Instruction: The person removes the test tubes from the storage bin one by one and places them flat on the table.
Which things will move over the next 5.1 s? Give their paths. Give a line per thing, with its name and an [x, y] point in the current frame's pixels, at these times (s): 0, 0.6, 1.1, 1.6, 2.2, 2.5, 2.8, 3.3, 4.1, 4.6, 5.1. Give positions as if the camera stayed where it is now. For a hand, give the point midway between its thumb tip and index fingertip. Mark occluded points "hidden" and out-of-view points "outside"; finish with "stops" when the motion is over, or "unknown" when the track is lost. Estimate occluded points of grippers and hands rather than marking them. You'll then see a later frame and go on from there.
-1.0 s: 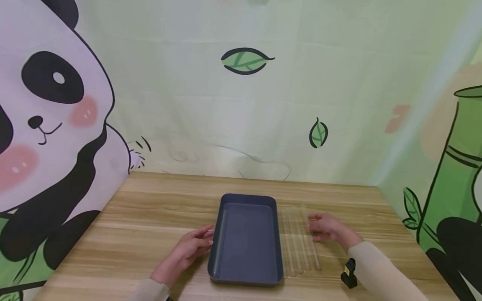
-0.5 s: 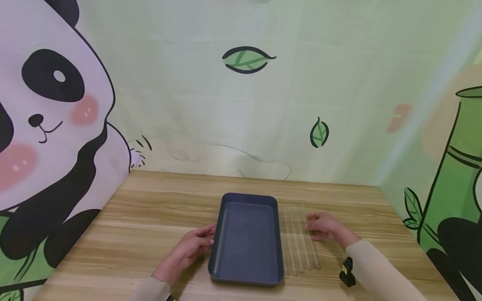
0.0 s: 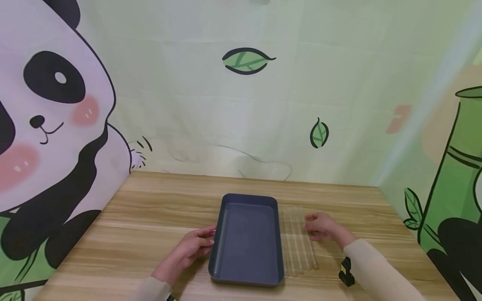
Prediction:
right hand: [297, 216] [301, 208] [279, 194] [261, 194] [234, 210] [228, 216] [225, 217] [223, 218] [222, 218] [221, 215] [222, 214]

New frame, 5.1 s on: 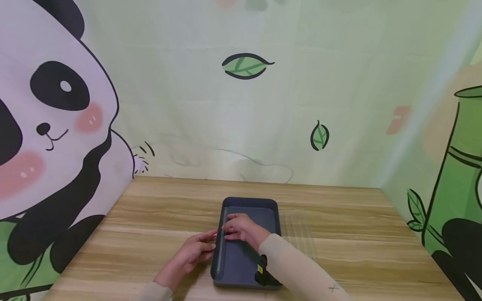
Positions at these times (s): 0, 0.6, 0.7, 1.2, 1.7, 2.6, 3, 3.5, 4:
clear glass test tube: [222, 242] [228, 233] [229, 232] [242, 220] [270, 218] [326, 220] [332, 223] [329, 232] [323, 238]
right hand: [224, 217] [229, 206] [231, 204] [242, 195] [266, 193] [312, 195] [320, 197] [317, 208] [310, 214]

